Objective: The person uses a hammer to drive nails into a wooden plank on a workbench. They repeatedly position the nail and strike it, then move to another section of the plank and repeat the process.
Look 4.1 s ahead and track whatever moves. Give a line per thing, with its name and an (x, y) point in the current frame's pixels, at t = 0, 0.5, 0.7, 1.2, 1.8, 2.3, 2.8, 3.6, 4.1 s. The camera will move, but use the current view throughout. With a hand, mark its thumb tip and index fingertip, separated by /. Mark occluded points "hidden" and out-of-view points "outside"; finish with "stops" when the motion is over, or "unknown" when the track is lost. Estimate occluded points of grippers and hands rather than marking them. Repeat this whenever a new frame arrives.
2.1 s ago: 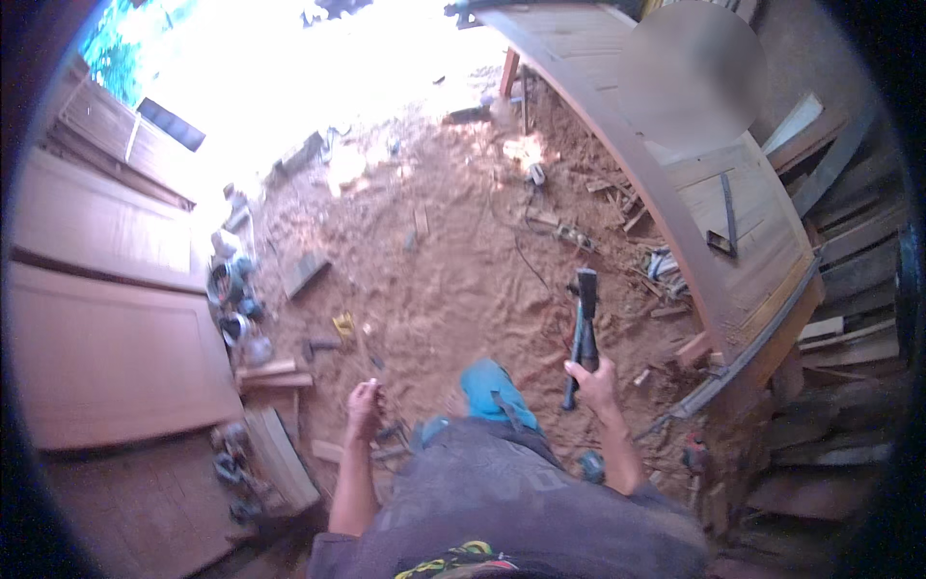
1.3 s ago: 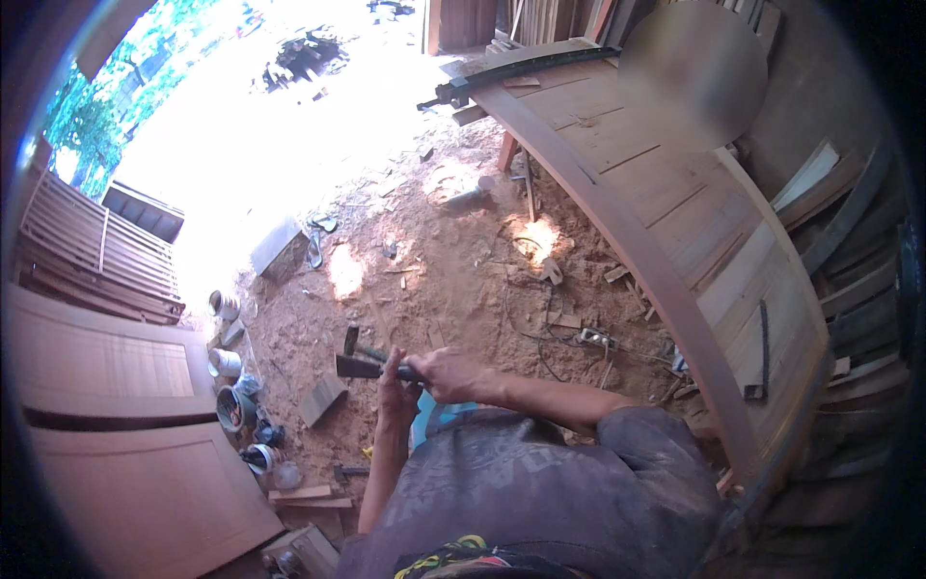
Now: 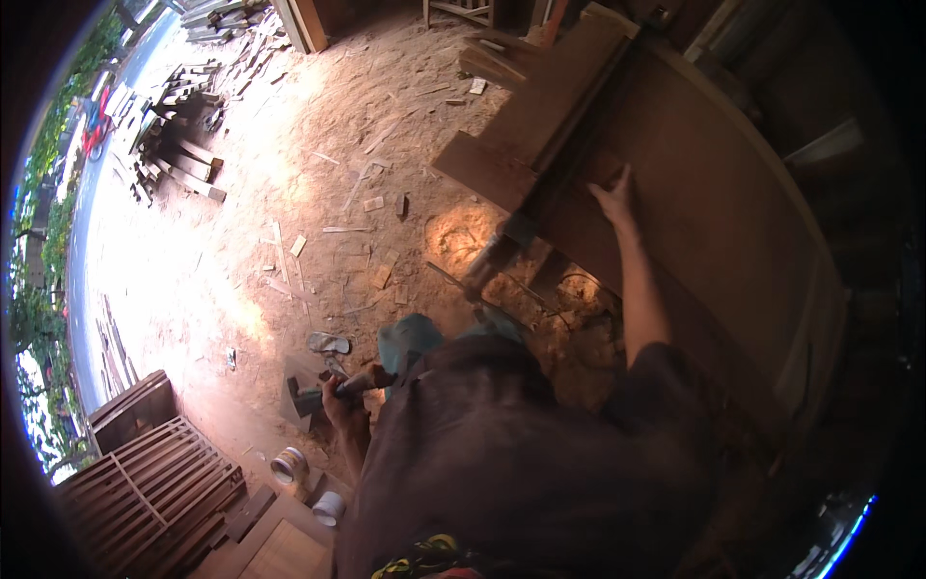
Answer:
hammer with teal handle: (318, 392) (285, 268) (270, 261) (261, 175) (372, 32) (454, 55) (501, 90) (551, 119) (545, 75)
wide chisel: (346, 388) (298, 284) (286, 276) (276, 190) (353, 46) (448, 66) (491, 99) (551, 139) (550, 77)
thin wooden stick: hidden hidden hidden hidden (394, 9) (436, 29) (477, 54) (461, 99) (330, 70)
small flat wood block: (603, 168) (638, 209) (631, 207) hidden hidden hidden hidden hidden hidden
left hand: (331, 376)/(337, 379) (295, 269)/(304, 272) (284, 265)/(292, 268) (276, 177)/(284, 183) (368, 52)/(368, 49) (440, 45)/(445, 58) (453, 56)/(453, 69) (433, 104)/(439, 100) (353, 64)/(360, 65)
right hand: (586, 183)/(622, 162) (647, 221)/(659, 211) (659, 228)/(669, 225) outside (334, 89)/(352, 74) (407, 71)/(425, 72) (454, 91)/(472, 98) (511, 136)/(534, 139) (486, 73)/(512, 80)

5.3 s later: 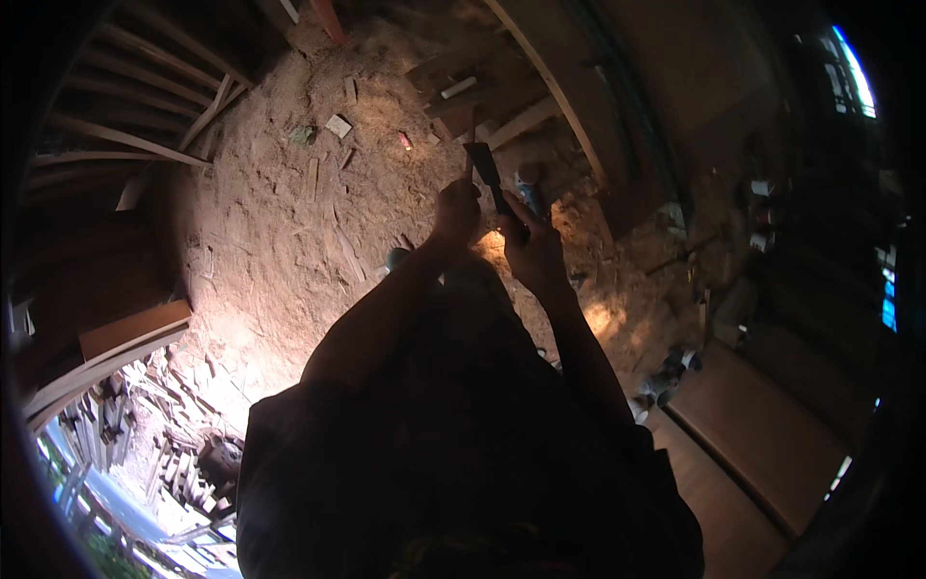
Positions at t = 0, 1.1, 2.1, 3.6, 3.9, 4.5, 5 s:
wide chisel: (496, 193) (493, 185) (483, 189) (489, 186) (489, 188) (498, 149) (490, 183)
thin wooden stick: (469, 164) (470, 159) (468, 167) (471, 159) (474, 144) (475, 159) (478, 159)
left hand: (473, 192)/(476, 187) (469, 170)/(480, 189) (469, 176)/(476, 193) (466, 167)/(477, 188) (463, 168)/(482, 187) (471, 171)/(477, 192) (472, 170)/(484, 192)
right hand: (502, 218)/(506, 192) (492, 208)/(498, 182) (479, 214)/(487, 185) (485, 211)/(493, 183) (490, 219)/(497, 192) (496, 174)/(503, 150) (489, 208)/(496, 181)

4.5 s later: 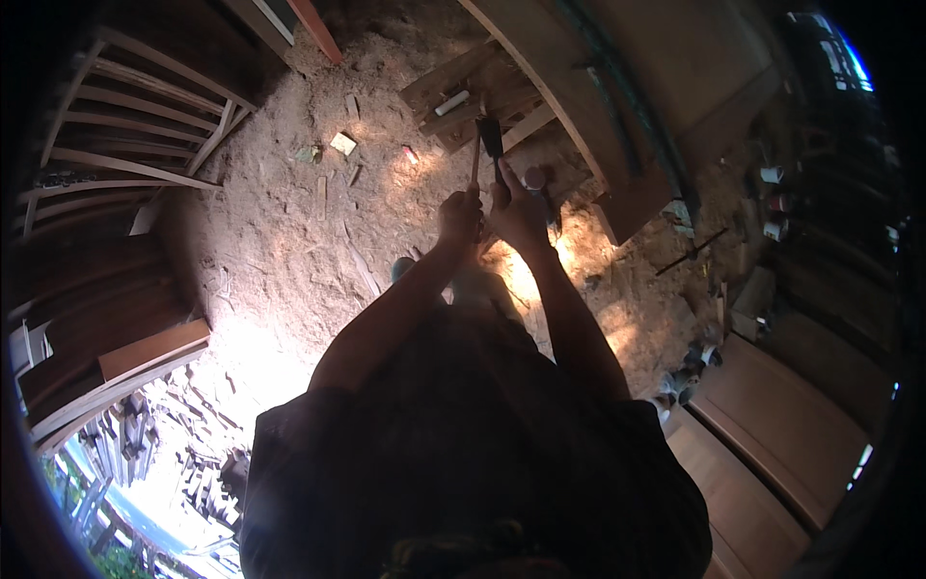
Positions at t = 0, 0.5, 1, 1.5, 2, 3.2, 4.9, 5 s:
wide chisel: (496, 159) (490, 194) (495, 156) (497, 162) (493, 185) (488, 194) (498, 152) (500, 157)
right hand: (495, 185)/(502, 159) (491, 219)/(496, 191) (493, 175)/(499, 149) (499, 189)/(505, 161) (492, 210)/(500, 180) (486, 227)/(497, 194) (494, 196)/(502, 169) (496, 191)/(504, 163)

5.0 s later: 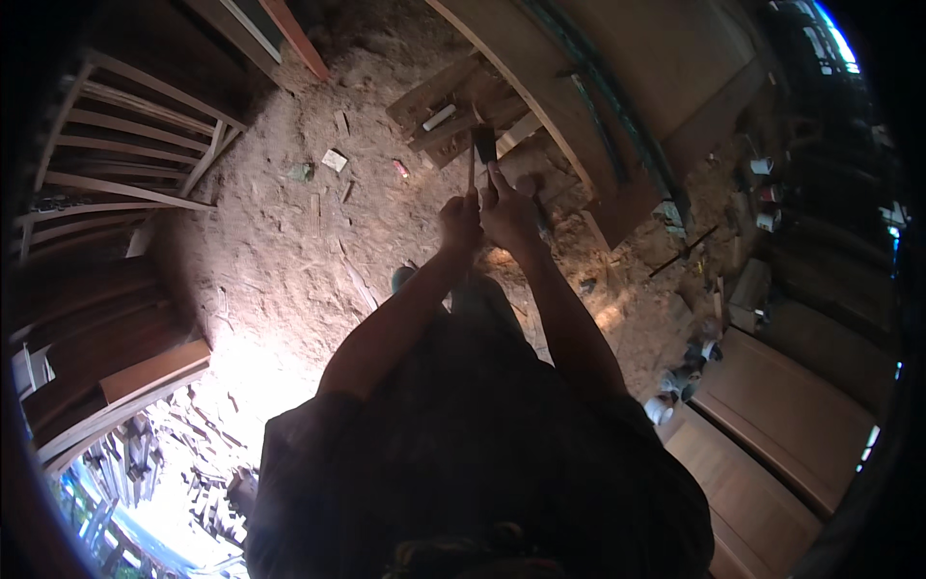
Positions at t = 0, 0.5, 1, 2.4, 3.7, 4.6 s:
wide chisel: (488, 165) (473, 196) (520, 159) (596, 263) (493, 190) (474, 168)
thin wooden stick: (472, 177) (468, 182) (462, 193) (443, 232) (459, 181) (463, 173)
left hand: (469, 190)/(476, 208) (466, 187)/(479, 200) (453, 183)/(470, 191) (429, 255)/(437, 262) (454, 186)/(466, 198) (461, 185)/(471, 198)
right hand: (485, 199)/(492, 171) (483, 214)/(487, 184) (474, 191)/(483, 166) (482, 201)/(495, 191) (487, 225)/(492, 199) (478, 196)/(485, 171)

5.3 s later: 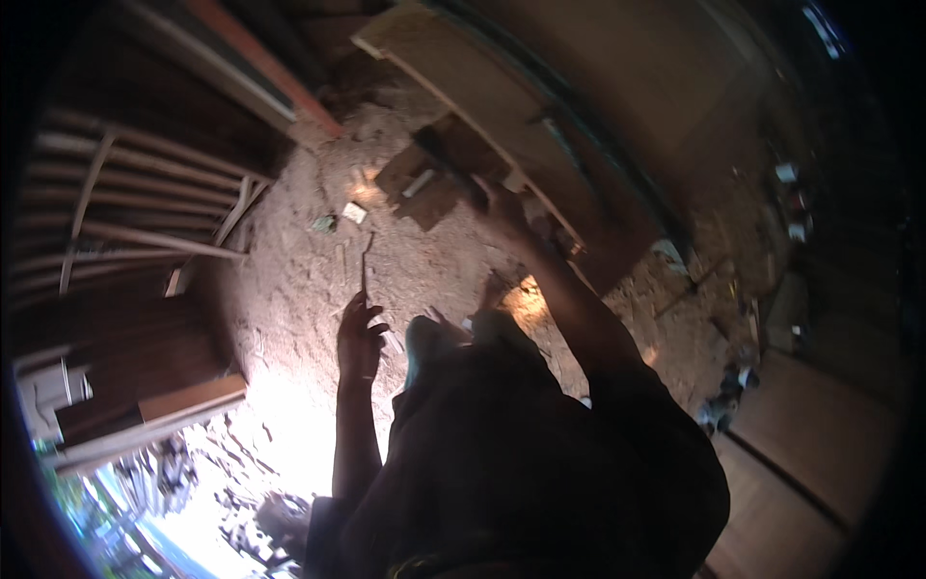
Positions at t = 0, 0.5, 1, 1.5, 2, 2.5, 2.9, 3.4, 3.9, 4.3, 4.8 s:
hammer with teal handle: (572, 153) (572, 153) (630, 362) (581, 382) (618, 378) (741, 348) (724, 311) (712, 312) (703, 329) (651, 404) (671, 394)
wide chisel: (453, 169) (497, 174) stops
thin wooden stick: (363, 292) (387, 258) (453, 109) (627, 161) (639, 188) (656, 215) (655, 219) (651, 221) (653, 219) (640, 226) (640, 226)
left hand: (366, 315)/(361, 295) (393, 259)/(402, 262) (480, 131)/(475, 124) (642, 174)/(637, 167) (647, 208)/(641, 199) (654, 232)/(651, 227) (648, 236)/(645, 232) (641, 234)/(638, 229) (645, 232)/(644, 227) (540, 226)/(548, 240) (567, 225)/(584, 230)
right hand: (465, 203)/(476, 176) (575, 205)/(586, 183) (601, 388)/(608, 394) (542, 391)/(538, 403) (578, 390)/(575, 399) (710, 353)/(702, 357) (697, 342)/(691, 344) (690, 346)/(691, 355) (676, 361)/(677, 368) (613, 424)/(605, 435) (629, 422)/(622, 429)

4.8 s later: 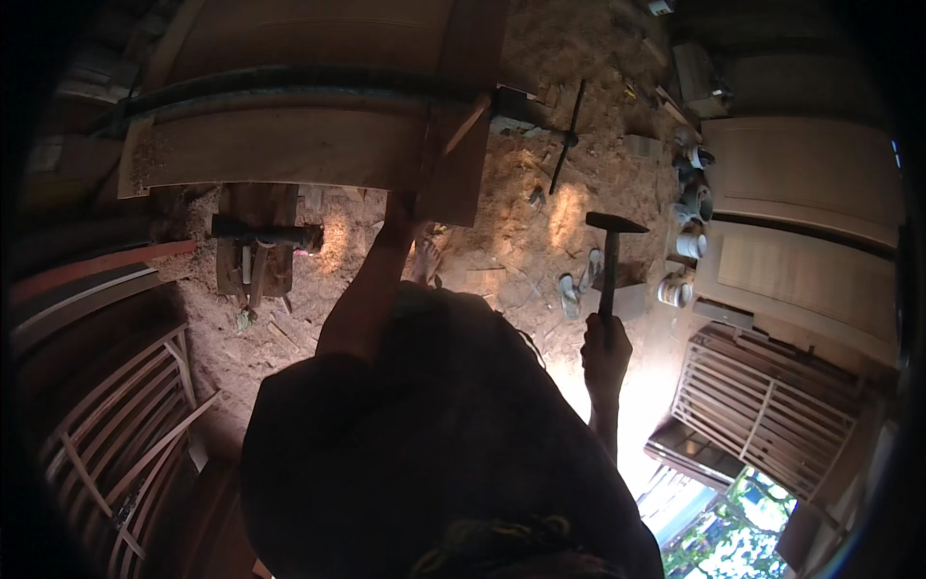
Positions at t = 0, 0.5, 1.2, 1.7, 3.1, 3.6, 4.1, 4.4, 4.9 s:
hammer with teal handle: (609, 276) (570, 163) (586, 217) (576, 151) (591, 187) (608, 281) (592, 221) (559, 197) (609, 255)
left hand: (403, 171)/(422, 162) (404, 164)/(423, 156) (400, 180)/(415, 180) (469, 135)/(468, 116) (472, 137)/(475, 119) (394, 170)/(423, 165) (383, 237)/(380, 221) (285, 248)/(289, 223) (390, 222)/(392, 211)
right hand: (590, 317)/(589, 326) (589, 219)/(592, 212) (598, 271)/(601, 273) (577, 221)/(587, 227) (605, 242)/(617, 253) (588, 315)/(587, 333) (574, 262)/(575, 272) (545, 240)/(548, 254) (582, 264)/(569, 273)

